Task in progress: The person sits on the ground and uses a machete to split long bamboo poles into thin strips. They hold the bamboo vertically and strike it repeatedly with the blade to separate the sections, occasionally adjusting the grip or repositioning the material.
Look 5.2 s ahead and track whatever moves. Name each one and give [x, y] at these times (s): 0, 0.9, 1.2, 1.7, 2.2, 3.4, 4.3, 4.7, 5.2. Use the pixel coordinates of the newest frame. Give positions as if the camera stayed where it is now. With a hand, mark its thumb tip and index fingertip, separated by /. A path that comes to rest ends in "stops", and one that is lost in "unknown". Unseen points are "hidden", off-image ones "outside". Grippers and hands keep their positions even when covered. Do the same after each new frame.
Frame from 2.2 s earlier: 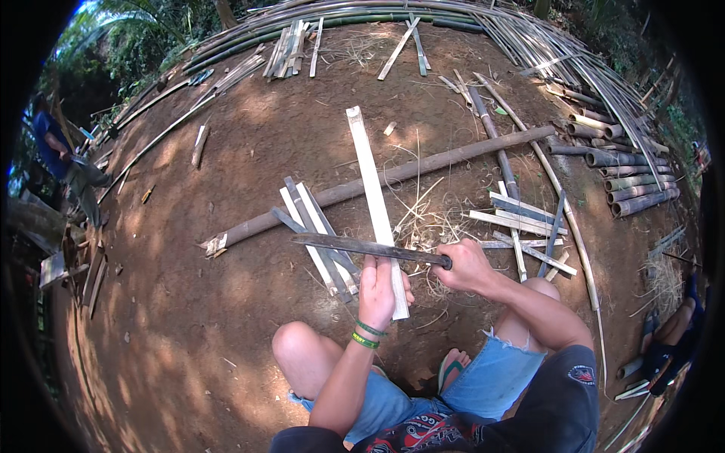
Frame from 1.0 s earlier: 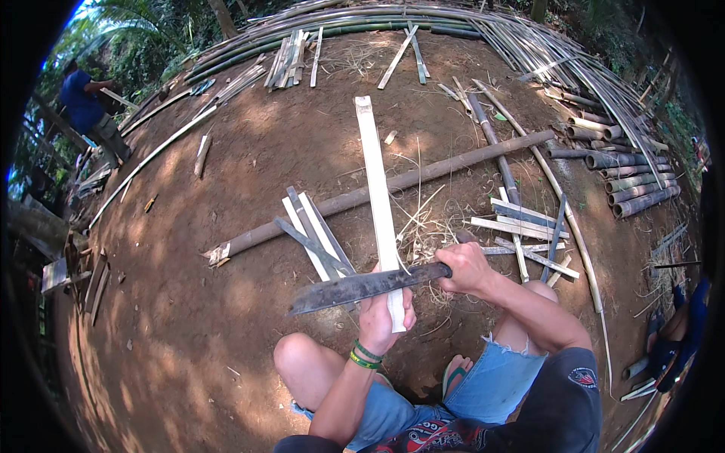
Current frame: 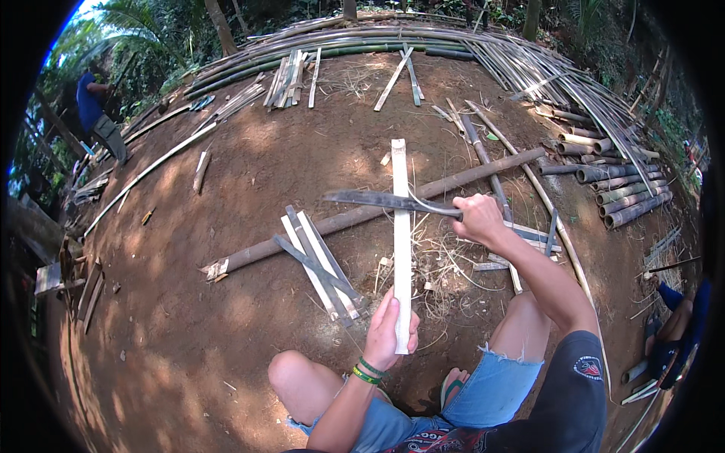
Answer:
machete: [402, 203] [429, 175] [431, 172] [363, 302] [383, 240] [484, 163] [371, 311] [370, 296] [375, 312]
flat bamboo strip with green back: [402, 243] [426, 243] [424, 240] [400, 240] [406, 235] [413, 247] [399, 249] [393, 246] [396, 238]
left hand: [394, 298]/[407, 284] [404, 296]/[428, 292] [400, 295]/[419, 288] [369, 287]/[399, 275] [384, 293]/[405, 281] [393, 310]/[415, 300] [396, 287]/[408, 289] [391, 290]/[401, 293] [389, 288]/[399, 288]
right hand: [455, 218]/[462, 212] [425, 241]/[428, 244] [431, 233]/[435, 241] [426, 299]/[431, 294] [437, 254]/[445, 253] [495, 208]/[499, 211] [430, 304]/[433, 300] [431, 297]/[437, 294] [436, 301]/[437, 292]

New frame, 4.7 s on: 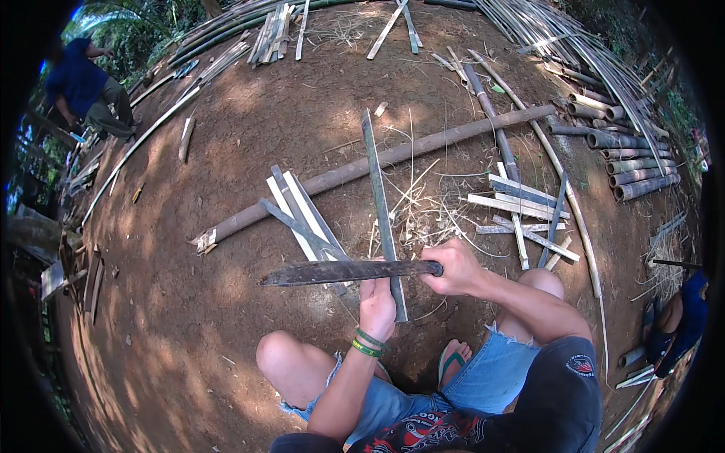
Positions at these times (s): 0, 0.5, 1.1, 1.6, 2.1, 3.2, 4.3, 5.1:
machete: [357, 271] [363, 288] [377, 216] [375, 263] [438, 136] [390, 191] [380, 197] [344, 282]
flat bamboo strip with green back: [382, 213] [385, 204] [400, 211] [400, 208] [379, 190] [366, 212] [364, 172] [371, 155]
left hand: [380, 264]/[392, 267] [378, 263]/[390, 261] [390, 276]/[398, 268] [389, 278]/[403, 274] [392, 269]/[392, 261] [225, 154]/[272, 167] [363, 224]/[371, 223] [373, 212]/[375, 194]
right hand: [426, 272]/[433, 269] [432, 276]/[433, 266] [439, 245]/[445, 242] [441, 239]/[449, 240] [435, 205]/[434, 212] [435, 248]/[432, 239] [429, 234]/[445, 240] [425, 265]/[431, 261]

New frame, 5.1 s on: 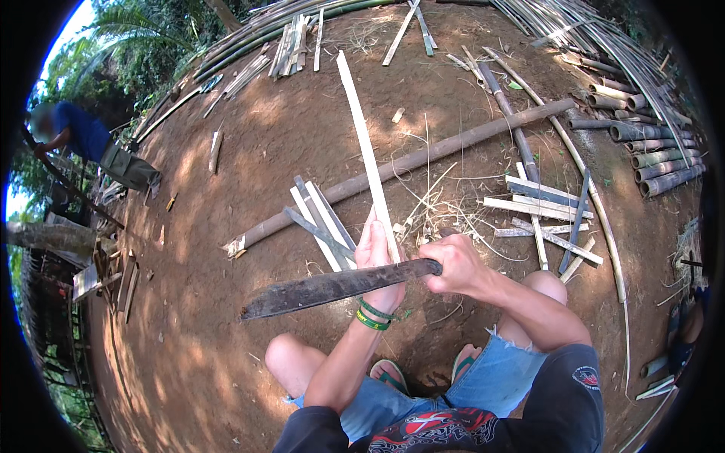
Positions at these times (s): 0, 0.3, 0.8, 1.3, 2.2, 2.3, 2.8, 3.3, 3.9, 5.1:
machete: [349, 284] [363, 216] [363, 279] [374, 214] [389, 237] [383, 234] [399, 207] [403, 172] [391, 242] [452, 127]
flat bamboo strip with green back: [370, 168] [396, 172] [386, 161] [390, 174] [376, 173] [371, 174] [389, 176] [393, 191] [375, 194] [421, 227]
left hand: [373, 221]/[378, 203] [393, 232]/[399, 213] [384, 223]/[389, 203] [383, 237]/[391, 217] [378, 239]/[379, 218] [377, 239]/[376, 218] [383, 247]/[388, 226] [381, 267]/[391, 244] [366, 281]/[377, 262] [400, 313]/[398, 289]
right hand: [426, 270]/[432, 267] [431, 238]/[439, 239] [434, 260]/[439, 257] [440, 236]/[448, 237] [439, 236]/[449, 235] [440, 237]/[449, 236] [445, 220]/[453, 225] [458, 203]/[460, 206] [458, 217]/[455, 214] [450, 189]/[442, 202]

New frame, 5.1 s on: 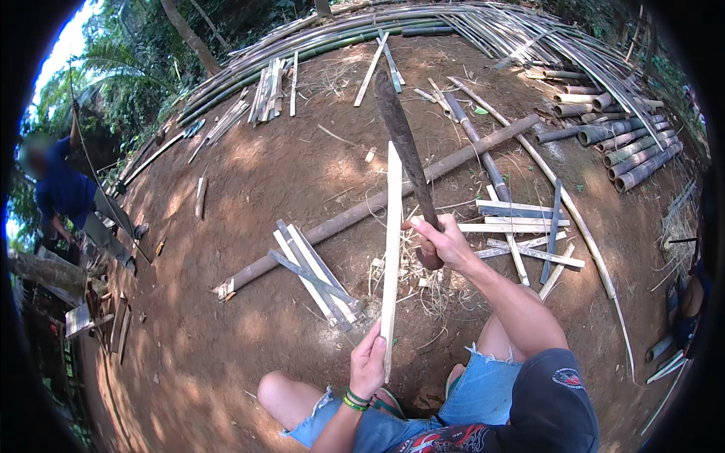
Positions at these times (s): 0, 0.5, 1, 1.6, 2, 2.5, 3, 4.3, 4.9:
machete: [411, 164] [415, 165] [367, 274] [383, 249] [443, 158] [375, 221] [371, 232] [347, 299] [360, 259]
flat bamboo strip with green back: [392, 258] [402, 253] [381, 246] [376, 269] [389, 286] [373, 262] [382, 280] [364, 262] [364, 279]
left hand: [382, 339]/[377, 318] [397, 317]/[396, 303] [385, 299]/[389, 304] [379, 312]/[382, 319] [383, 341]/[385, 346] [370, 293]/[380, 282] [380, 318]/[383, 295] [366, 294]/[363, 275] [366, 329]/[368, 305]
right hand: [414, 221]/[409, 234] [409, 234]/[410, 244] [427, 254]/[426, 249] [440, 234]/[441, 230] [475, 190]/[478, 191] [425, 248]/[428, 254] [439, 232]/[440, 235] [414, 274]/[412, 271] [427, 234]/[424, 235]

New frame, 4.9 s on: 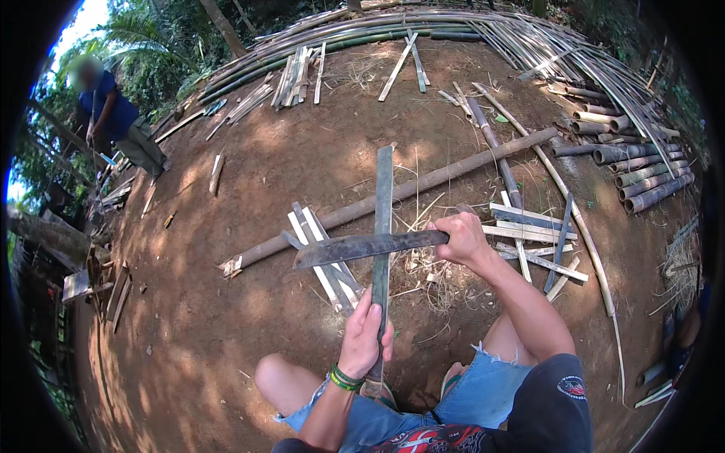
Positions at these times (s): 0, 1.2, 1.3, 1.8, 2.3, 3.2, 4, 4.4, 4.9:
machete: [376, 245] [425, 169] [381, 220] [375, 223] [430, 169] [402, 209] [385, 238] [402, 194] [438, 155]
flat bamboo strip with green back: [381, 263] [388, 271] [390, 262] [392, 275] [376, 286] [390, 286] [382, 274] [397, 304] [411, 286]
left hand: [378, 311]/[381, 289] [385, 302]/[392, 280] [388, 295]/[395, 272] [410, 329]/[400, 283] [389, 318]/[391, 293] [397, 320]/[399, 294] [392, 306]/[392, 280] [404, 343]/[407, 308] [407, 331]/[414, 307]
right hand: [444, 227]/[440, 228] [454, 210]/[460, 220] [438, 241]/[442, 245] [437, 235]/[435, 234] [467, 210]/[469, 214] [460, 233]/[462, 233] [451, 251]/[448, 245] [454, 215]/[451, 212] [432, 213]/[431, 222]

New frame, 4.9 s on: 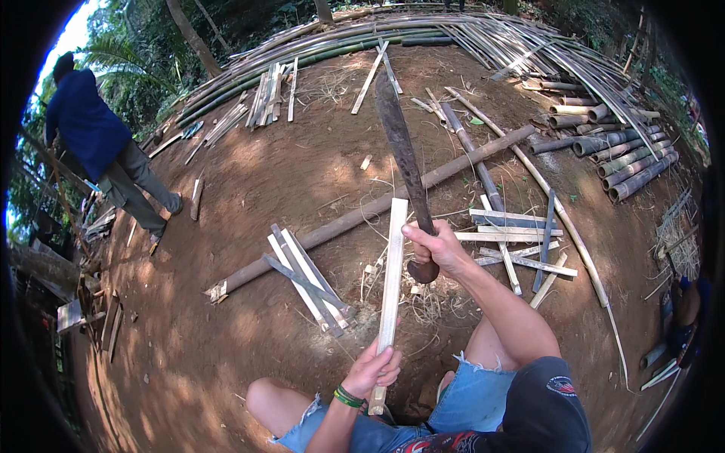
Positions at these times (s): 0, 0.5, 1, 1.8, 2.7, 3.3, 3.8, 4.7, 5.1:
machete: [408, 170] [405, 170] [383, 191] [367, 304] [372, 318] [414, 296] [405, 280] [391, 318] [392, 322]
flat bamboo strip with green back: [390, 304] [394, 303] [353, 274] [316, 276] [333, 280] [373, 281] [385, 269] [375, 301] [372, 297]
left hand: [391, 349]/[396, 323] [388, 304]/[401, 289] [355, 268]/[361, 266] [308, 255]/[307, 254] [322, 266]/[317, 268] [372, 268]/[375, 262] [369, 238]/[381, 246] [329, 286]/[334, 306] [329, 284]/[333, 305]
right hand: [405, 229]/[406, 238] [394, 248]/[399, 252] [390, 243]/[388, 237] [380, 331]/[371, 349] [378, 350]/[372, 368] [416, 323]/[405, 341] [408, 320]/[391, 343] [404, 352]/[400, 368] [405, 353]/[402, 369]

